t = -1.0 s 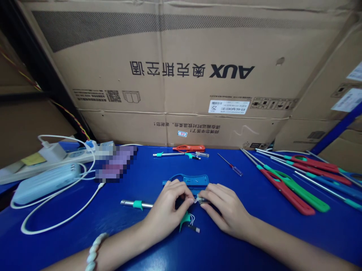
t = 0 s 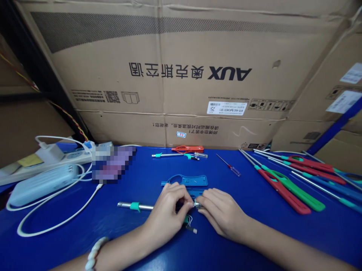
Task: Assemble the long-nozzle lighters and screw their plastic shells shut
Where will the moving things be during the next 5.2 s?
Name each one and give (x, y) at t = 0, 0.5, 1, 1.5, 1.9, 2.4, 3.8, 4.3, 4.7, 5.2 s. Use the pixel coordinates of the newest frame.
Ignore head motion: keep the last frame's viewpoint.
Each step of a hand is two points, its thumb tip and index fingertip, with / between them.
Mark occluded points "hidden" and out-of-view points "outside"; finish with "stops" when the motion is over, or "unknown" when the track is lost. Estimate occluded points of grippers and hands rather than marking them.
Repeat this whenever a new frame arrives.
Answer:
metal nozzle tube with green collar: (141, 207) (141, 207) (140, 207) (140, 207) (139, 210) (137, 214) (161, 188) (161, 195) (159, 200) (160, 201)
clear gas tank: (201, 205) (201, 206) (202, 203) (203, 207) (203, 206) (205, 205) (212, 188) (209, 193) (208, 198) (206, 203)
green plastic trigger: (186, 220) (186, 220) (186, 220) (186, 220) (180, 216) (190, 230) stops
blue lighter shell half: (195, 193) (195, 193) (195, 193) (195, 193) (195, 193) (195, 193) (195, 193) (195, 193) (195, 193) (189, 207)
black piezo igniter with white wires: (192, 230) (192, 230) (192, 230) (192, 230) (188, 238) (201, 221) (197, 205) (196, 205) (196, 208) (196, 214)
left hand: (192, 200)/(190, 210) (193, 201)/(190, 211) (185, 191)/(186, 193) (184, 246)/(184, 220) (174, 214)/(183, 215) (187, 234)/(190, 231) (171, 187)/(175, 190) (170, 194)/(173, 197) (168, 200)/(171, 204) (168, 200)/(171, 205)
right hand: (202, 208)/(196, 206) (200, 210)/(197, 208) (202, 207)/(198, 205) (203, 211)/(198, 210) (203, 210)/(198, 210) (205, 210)/(200, 208) (208, 191)/(204, 188) (206, 194)/(200, 192) (206, 200)/(202, 199) (207, 204)/(202, 205)

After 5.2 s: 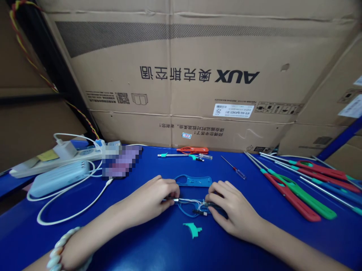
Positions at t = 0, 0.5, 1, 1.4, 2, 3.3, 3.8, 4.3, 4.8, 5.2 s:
metal nozzle tube with green collar: (166, 199) (168, 201) (165, 201) (168, 201) (153, 201) (153, 201) (153, 200) (153, 196) stops
left hand: (174, 199)/(176, 203) (172, 199)/(174, 205) (172, 201)/(175, 206) (175, 197)/(175, 206) (172, 197)/(174, 206) (175, 200)/(193, 205) (175, 200)/(192, 206) (175, 205)/(191, 202) (176, 205)/(193, 204) (179, 203)/(194, 204)
right hand: (212, 205)/(207, 205) (212, 205)/(209, 207) (211, 204)/(210, 208) (211, 205)/(210, 210) (211, 203)/(211, 211) (211, 202)/(199, 204) (209, 205)/(197, 202) stops

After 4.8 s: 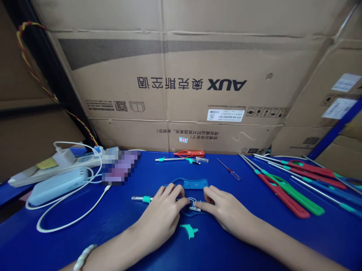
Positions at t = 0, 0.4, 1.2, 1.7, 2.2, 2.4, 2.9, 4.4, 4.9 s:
metal nozzle tube with green collar: (151, 199) (151, 200) (146, 206) (147, 205) (145, 210) (144, 212) (151, 203) stops
green plastic trigger: (189, 230) (189, 230) (189, 230) (189, 230) (189, 230) (189, 230) (191, 230) (194, 209) (194, 207)
left hand: (173, 207)/(190, 206) (176, 206)/(191, 206) (180, 201)/(185, 207) (181, 202)/(185, 208) (181, 204)/(186, 210) (182, 205)/(186, 212) (190, 236)/(197, 228) (193, 205)/(195, 206) (190, 201)/(200, 203)
right hand: (205, 206)/(193, 204) (205, 206)/(193, 204) (210, 207)/(196, 208) (202, 213)/(201, 215) (204, 206)/(203, 210) (205, 205)/(205, 211) (207, 209)/(205, 212) (204, 208)/(204, 212) (204, 205)/(204, 210)

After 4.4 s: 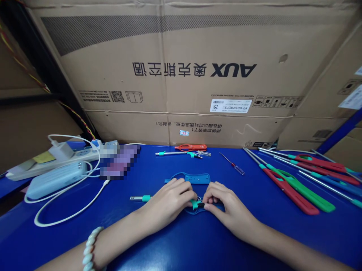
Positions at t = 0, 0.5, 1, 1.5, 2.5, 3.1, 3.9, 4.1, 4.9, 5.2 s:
metal nozzle tube with green collar: (150, 198) (150, 198) (150, 198) (150, 198) (146, 207) (146, 208) (145, 208) (145, 207) (149, 207) (150, 206)
left hand: (194, 201)/(196, 201) (191, 197)/(201, 199) (190, 194)/(199, 198) (189, 195)/(196, 202) (197, 205)/(196, 204) (196, 204)/(196, 204) (196, 205)/(193, 206) (195, 204)/(193, 205) (184, 195)/(189, 198) (185, 200)/(186, 206)
right hand: (206, 203)/(206, 208) (206, 200)/(206, 205) (207, 201)/(207, 205) (206, 203)/(208, 207) (206, 205)/(209, 210) (207, 204)/(209, 210) (205, 205)/(208, 211) (206, 204)/(209, 213) (206, 208)/(209, 216) (207, 209)/(205, 213)

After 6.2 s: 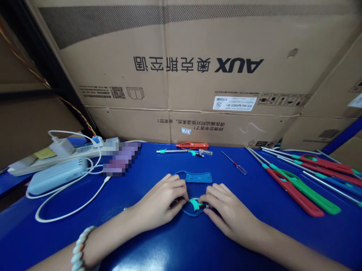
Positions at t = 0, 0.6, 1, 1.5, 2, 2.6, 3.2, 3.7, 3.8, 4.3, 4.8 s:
metal nozzle tube with green collar: (152, 205) (152, 201) (151, 201) (163, 201) (163, 201) (157, 195) (169, 193) (169, 193) (169, 193) (169, 193) (154, 191)
blue lighter shell half: (199, 208) (199, 206) (199, 206) (202, 205) (202, 205) (204, 208) (203, 202) stops
blue lighter shell half: (193, 177) (193, 177) (193, 177) (192, 178) (194, 179) (199, 181) (203, 168) (204, 181) (203, 183) (202, 188) (202, 197)
left hand: (186, 198)/(187, 206) (182, 194)/(188, 203) (182, 196)/(188, 204) (174, 180)/(180, 171) (175, 180)/(179, 175) (179, 198)/(176, 204) (178, 178)/(178, 175) (179, 180)/(185, 180) (179, 180)/(184, 181) (180, 183)/(185, 182) (178, 194)/(185, 192)
right hand: (206, 208)/(200, 207) (205, 207)/(199, 206) (204, 207)/(198, 206) (211, 178)/(204, 170) (214, 180)/(210, 176) (220, 179)/(219, 182) (230, 175)/(230, 178) (232, 181)/(225, 181) (231, 186)/(217, 179) (217, 194)/(208, 189) (217, 203)/(210, 197)

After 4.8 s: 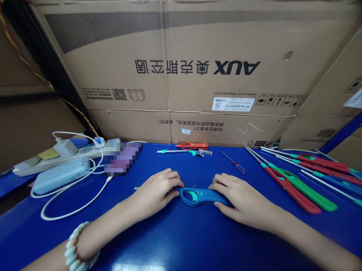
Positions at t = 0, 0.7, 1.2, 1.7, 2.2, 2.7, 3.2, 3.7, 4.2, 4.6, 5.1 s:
metal nozzle tube with green collar: (156, 190) (155, 190) (152, 192) (150, 185) (147, 185) (144, 192) (161, 180) (165, 185) (160, 200) (159, 201) (150, 200)
blue lighter shell half: (201, 201) (201, 202) (200, 202) (199, 196) (200, 195) (200, 199) (206, 194) (206, 196) (205, 207) (203, 210) (200, 206)
blue lighter shell half: (202, 195) (201, 197) (200, 198) (199, 191) (200, 189) (200, 195) (206, 191) (206, 192) (205, 204) (203, 206) (200, 203)
left hand: (179, 192)/(186, 190) (178, 193)/(184, 191) (178, 196)/(185, 194) (183, 193)/(185, 192) (183, 189)/(181, 190) (190, 194)/(186, 193) (187, 192)/(192, 176) (186, 188)/(179, 192) (188, 201)/(187, 205) (187, 203)/(188, 204) (191, 207)/(188, 205)
right hand: (216, 201)/(209, 195) (215, 203)/(208, 194) (211, 202)/(209, 196) (211, 196)/(207, 195) (212, 193)/(209, 194) (211, 203)/(204, 189) (212, 197)/(210, 196) (209, 196)/(209, 195) (207, 207)/(211, 206) (207, 213)/(210, 211) (198, 209)/(199, 200)

